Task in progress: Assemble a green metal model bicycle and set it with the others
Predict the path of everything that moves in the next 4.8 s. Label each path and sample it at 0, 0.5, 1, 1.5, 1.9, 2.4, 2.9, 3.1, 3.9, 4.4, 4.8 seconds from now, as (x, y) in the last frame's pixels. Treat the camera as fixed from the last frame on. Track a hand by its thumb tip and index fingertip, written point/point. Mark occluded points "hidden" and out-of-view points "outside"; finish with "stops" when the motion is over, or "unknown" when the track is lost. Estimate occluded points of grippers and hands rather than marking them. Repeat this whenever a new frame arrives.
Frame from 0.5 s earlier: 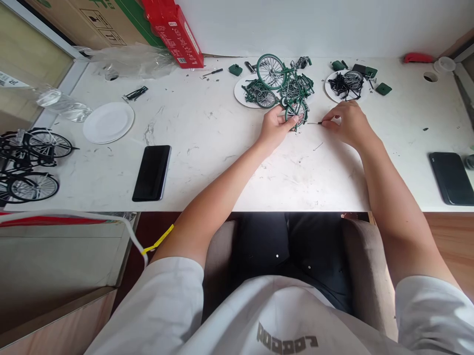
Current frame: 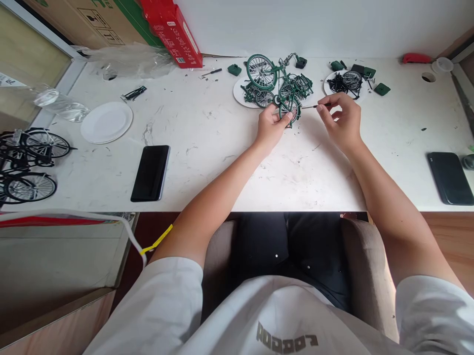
green model bicycle: (278, 87) (281, 87) (281, 87) (282, 88) stops
small black screwdriver: (315, 106) (314, 113) (314, 113) (314, 115) (313, 118) stops
left hand: (297, 108)/(289, 105) (297, 109)/(290, 104) (298, 110)/(290, 106) (298, 112)/(291, 104) (302, 115)/(293, 102) (302, 119)/(294, 110) (298, 119)/(291, 112) (299, 121)/(292, 113) (298, 119)/(291, 108) (301, 117)/(295, 106) (298, 122)/(292, 109)
right hand: (314, 104)/(317, 106) (304, 116)/(309, 114) (305, 114)/(309, 113) (305, 115)/(309, 114) (306, 113)/(314, 125) (305, 117)/(312, 124) (307, 121)/(308, 120) (307, 119)/(310, 122) (305, 122)/(308, 119) (304, 119)/(309, 121) (303, 125)/(304, 118)

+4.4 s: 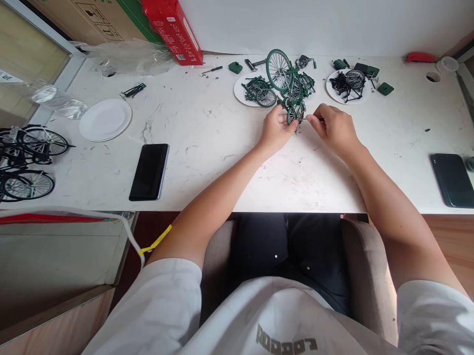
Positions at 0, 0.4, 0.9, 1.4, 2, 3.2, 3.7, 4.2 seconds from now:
green model bicycle: (290, 87) (287, 87) (289, 87) (286, 85) (283, 85) (282, 75) (283, 77) (283, 80)
small black screwdriver: (315, 119) (313, 120) (312, 122) (309, 123) (304, 120) (310, 116) (307, 118) (308, 120)
left hand: (303, 117)/(296, 105) (299, 122)/(294, 108) (300, 122)/(293, 110) (300, 118)/(292, 107) (298, 115)/(288, 108) (295, 110)/(288, 101) (297, 112)/(291, 101) (298, 115)/(290, 107)
right hand: (306, 118)/(311, 121) (304, 124)/(305, 118) (301, 119)/(307, 120) (299, 119)/(304, 121) (302, 120)/(300, 123) (301, 119)/(302, 109) (299, 120)/(301, 111) (300, 120)/(298, 119)

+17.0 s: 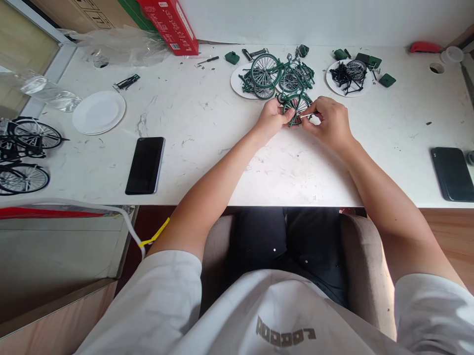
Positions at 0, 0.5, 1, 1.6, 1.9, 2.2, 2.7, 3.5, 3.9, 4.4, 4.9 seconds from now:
green model bicycle: (282, 85) (282, 85) (272, 81) (282, 79) (282, 79) (283, 78) (285, 78) (289, 76) (292, 74) (285, 73) (288, 76)
small black screwdriver: (311, 114) (311, 114) (320, 99) (313, 109) stops
left hand: (297, 106)/(295, 98) (298, 104)/(296, 96) (291, 96)/(288, 94) (292, 104)/(290, 98) (293, 105)/(290, 101) (294, 101)/(289, 102) (295, 102)/(293, 98) (297, 104)/(294, 100) (299, 104)/(296, 100) (294, 101)/(292, 97) (297, 105)/(293, 102)
right hand: (302, 118)/(303, 117) (302, 118)/(304, 117) (315, 106)/(309, 99) (303, 111)/(302, 111) (302, 111)/(302, 111) (302, 112)/(302, 111) (302, 110)/(304, 112) (305, 110)/(306, 122) (311, 101)/(310, 124) (302, 112)/(306, 113) (309, 105)/(311, 117)

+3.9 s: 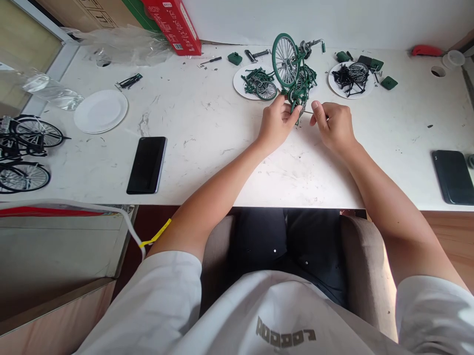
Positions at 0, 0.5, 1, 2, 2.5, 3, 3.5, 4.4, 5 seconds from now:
green model bicycle: (295, 76) (287, 75) (291, 78) (291, 81) (287, 80) (291, 80) (291, 80) (280, 78) (279, 82)
small black screwdriver: (315, 113) (313, 113) (315, 113) (315, 114) (313, 114) (315, 114) (313, 114) (317, 107) (325, 105)
right hand: (314, 103)/(312, 126) (304, 113)/(308, 115) (312, 107)/(313, 119) (310, 107)/(313, 118) (305, 116)/(308, 117) (304, 113)/(311, 114) (306, 110)/(315, 120) (316, 101)/(312, 115) (305, 110)/(309, 107)

